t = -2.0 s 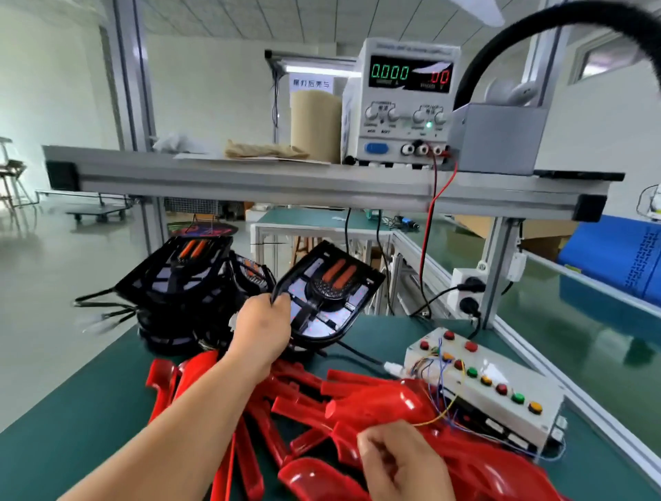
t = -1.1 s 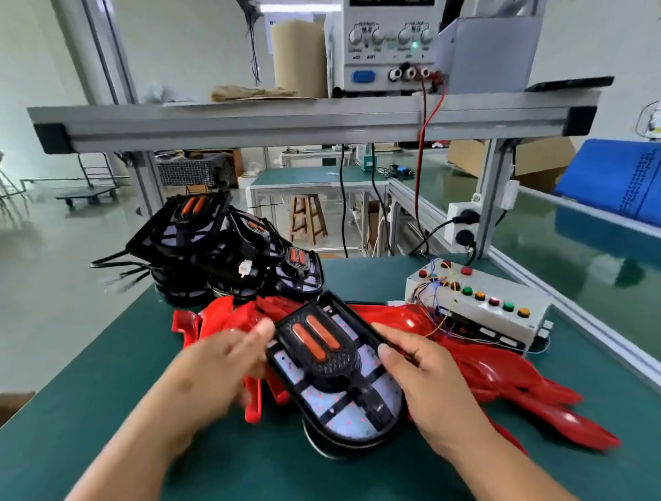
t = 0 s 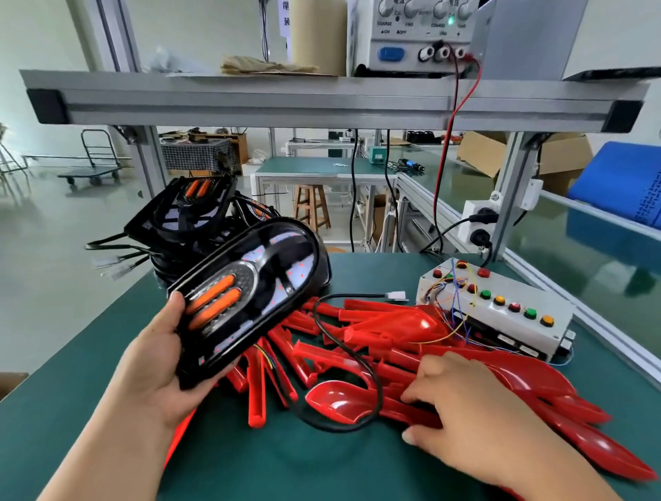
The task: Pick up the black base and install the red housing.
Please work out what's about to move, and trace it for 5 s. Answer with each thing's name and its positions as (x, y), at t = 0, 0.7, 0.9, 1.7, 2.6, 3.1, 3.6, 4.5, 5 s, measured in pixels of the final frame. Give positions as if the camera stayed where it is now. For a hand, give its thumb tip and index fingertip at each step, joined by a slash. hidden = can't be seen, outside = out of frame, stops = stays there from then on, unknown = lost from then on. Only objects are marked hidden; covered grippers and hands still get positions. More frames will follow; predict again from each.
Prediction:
black taillight base with cord: (246, 296) (285, 325) (326, 357) (307, 391) (319, 379) (317, 382) (313, 387) (310, 388) (324, 374)
curved red housing piece: (372, 406) (444, 351) (411, 368) (298, 335) (331, 335) (327, 340) (325, 345) (326, 343) (334, 326)
left hand: (184, 287)/(214, 291) (221, 288)/(265, 296) (276, 304)/(303, 312) (280, 310)/(287, 309) (266, 300)/(286, 310) (286, 318)/(277, 301) (284, 347)/(281, 328) (276, 345)/(278, 328) (277, 332)/(283, 311)
right hand: (386, 425)/(385, 381) (493, 292)/(474, 315) (404, 295)/(427, 332) (268, 359)/(288, 289) (363, 364)/(370, 319) (363, 370)/(369, 349) (365, 367)/(380, 357) (356, 371)/(352, 344) (376, 347)/(351, 342)

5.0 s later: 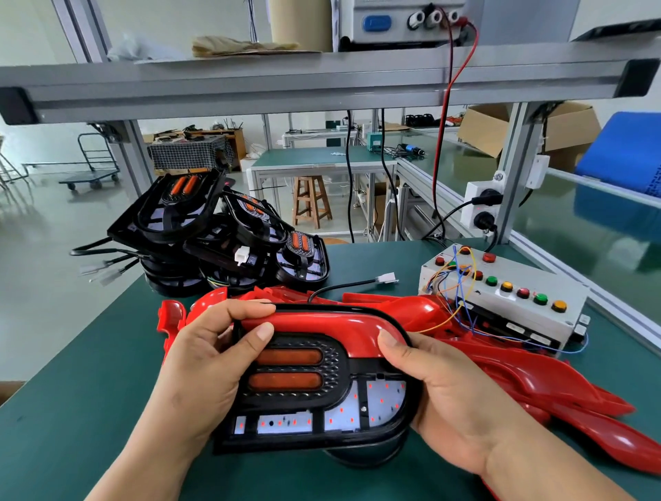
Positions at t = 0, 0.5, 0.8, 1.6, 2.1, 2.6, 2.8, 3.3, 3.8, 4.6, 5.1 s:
black taillight base with cord: (318, 378) (326, 374) (330, 374) (332, 377) (332, 378) (329, 378) (330, 376) (321, 378) (325, 379) (325, 379) (331, 370)
curved red housing piece: (325, 326) (332, 322) (336, 322) (338, 324) (338, 325) (335, 325) (334, 326) (328, 329) (330, 329) (331, 326) (338, 321)
curved red housing piece: (206, 308) (206, 308) (206, 308) (206, 308) (206, 308) (206, 308) (206, 308) (206, 308) (206, 308) (206, 308) (197, 321)
left hand: (266, 335)/(271, 312) (270, 317)/(299, 315) (279, 312)/(299, 306) (275, 313)/(297, 310) (274, 314)/(296, 312) (268, 312)/(293, 312) (282, 318)/(296, 309) (273, 327)/(279, 309) (276, 328)/(283, 312) (280, 318)/(292, 313) (237, 291)/(242, 286)
right hand: (373, 346)/(346, 341) (382, 340)/(361, 325) (383, 338)/(363, 327) (379, 333)/(358, 329) (379, 335)/(358, 328) (378, 335)/(359, 323) (377, 336)/(354, 327) (379, 339)/(352, 326) (379, 338)/(357, 322) (376, 336)/(350, 332) (381, 343)/(355, 329)

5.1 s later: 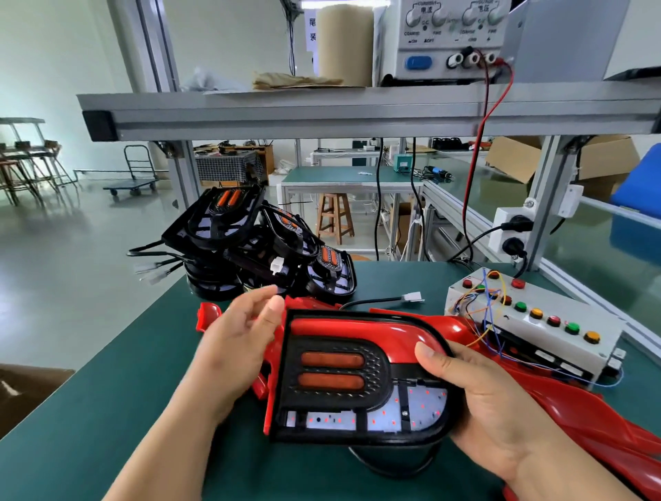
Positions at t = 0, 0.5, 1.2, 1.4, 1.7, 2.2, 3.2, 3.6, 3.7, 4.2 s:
black taillight base with cord: (364, 377) (364, 378) (359, 367) (360, 373) (364, 365) (365, 364) (367, 361) (366, 366) (368, 364) (376, 350)
curved red housing piece: (372, 332) (370, 335) (357, 334) (369, 336) (372, 335) (376, 334) (378, 331) (374, 334) (376, 333) (387, 314)
curved red housing piece: (237, 326) (231, 330) (366, 384) (355, 403) (370, 393) (380, 394) (382, 387) (389, 398) (390, 396) (383, 381)
left hand: (281, 297)/(283, 293) (229, 331)/(219, 323) (344, 403)/(350, 381) (325, 401)/(339, 387) (341, 415)/(368, 371) (356, 411)/(381, 367) (350, 405)/(381, 362) (363, 410)/(394, 385) (359, 403)/(390, 381) (356, 373)/(352, 350)
right hand: (413, 355)/(387, 341) (410, 355)/(390, 348) (414, 355)/(390, 344) (413, 348)/(391, 350) (415, 348)/(391, 351) (420, 343)/(396, 346) (422, 343)/(397, 347) (421, 344)/(396, 348) (421, 343)/(397, 346) (434, 332)/(408, 330)

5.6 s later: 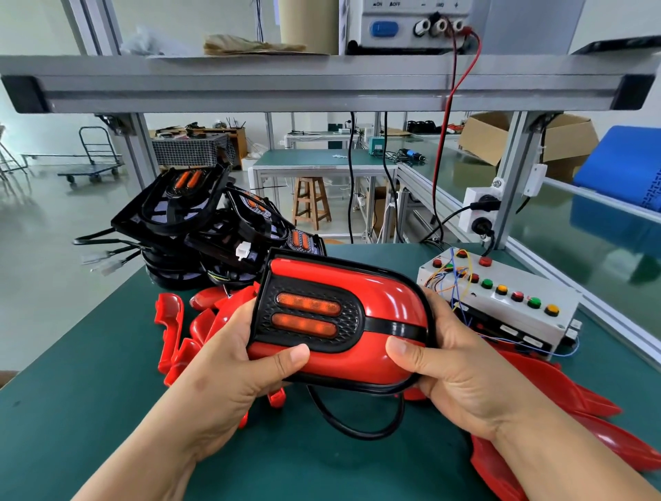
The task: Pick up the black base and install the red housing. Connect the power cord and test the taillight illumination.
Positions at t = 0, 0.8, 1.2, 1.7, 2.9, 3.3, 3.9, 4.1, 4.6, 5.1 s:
black taillight base with cord: (341, 322) (313, 402) (315, 417) (326, 400) (311, 396) (314, 388) stops
curved red housing piece: (354, 282) (313, 346) (312, 364) (324, 356) (318, 348) stops
curved red housing piece: (341, 365) (330, 465) (363, 469) (390, 438) (344, 436) (344, 400) stops
left hand: (308, 358)/(305, 308) (260, 279)/(274, 286) (323, 277)/(331, 273) (321, 260)/(329, 252) unknown
right hand: (387, 356)/(384, 291) (368, 400)/(344, 344) (378, 415)/(344, 345) (385, 398)/(355, 335) (367, 373)/(415, 388) (579, 302)/(583, 316) (480, 246)/(482, 260) (410, 245)/(445, 260) (413, 274)/(422, 272) (391, 235)/(388, 236)

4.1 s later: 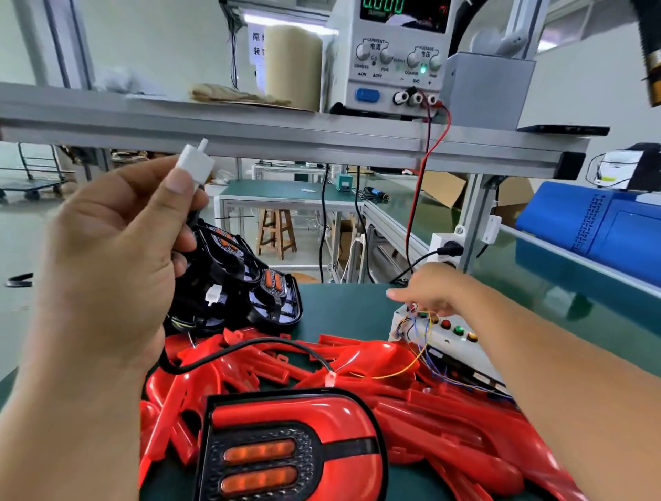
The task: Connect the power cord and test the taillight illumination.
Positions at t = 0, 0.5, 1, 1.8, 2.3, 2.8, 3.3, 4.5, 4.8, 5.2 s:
white test connector with colored wires: hidden hidden (359, 284) (341, 306) (332, 312) (331, 318) (336, 327) (334, 327) (336, 327) (338, 332)
left hand: (175, 163)/(193, 170) (229, 200)/(240, 188) (302, 302)/(318, 290) (312, 310)/(320, 300) (315, 314)/(322, 305) (314, 320)/(320, 311) (246, 323)/(255, 310) (246, 310)/(250, 297) (247, 311)/(253, 300) (250, 314)/(255, 305)
right hand: (387, 292)/(421, 307) (389, 319)/(398, 317) (375, 288)/(373, 290) (351, 304)/(353, 308) (351, 308)/(354, 319) (347, 315)/(350, 327) (368, 322)/(393, 321) (360, 332)/(400, 325) (362, 332)/(398, 330) (385, 335)/(430, 320)

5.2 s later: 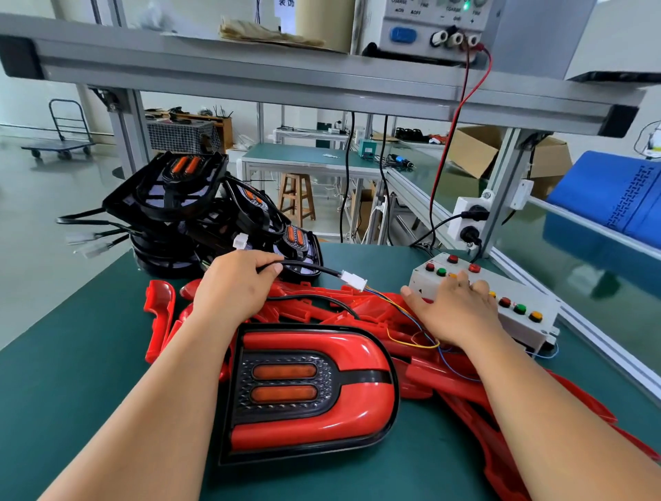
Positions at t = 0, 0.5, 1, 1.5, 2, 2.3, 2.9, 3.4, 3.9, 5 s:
right hand: (403, 288)/(448, 279) (397, 290)/(442, 280) (398, 291)/(443, 282) (414, 284)/(457, 280) (452, 301)/(499, 311) (453, 300)/(498, 309) (456, 301)/(497, 313) (458, 303)/(502, 312) (455, 306)/(499, 312) (423, 296)/(451, 306)

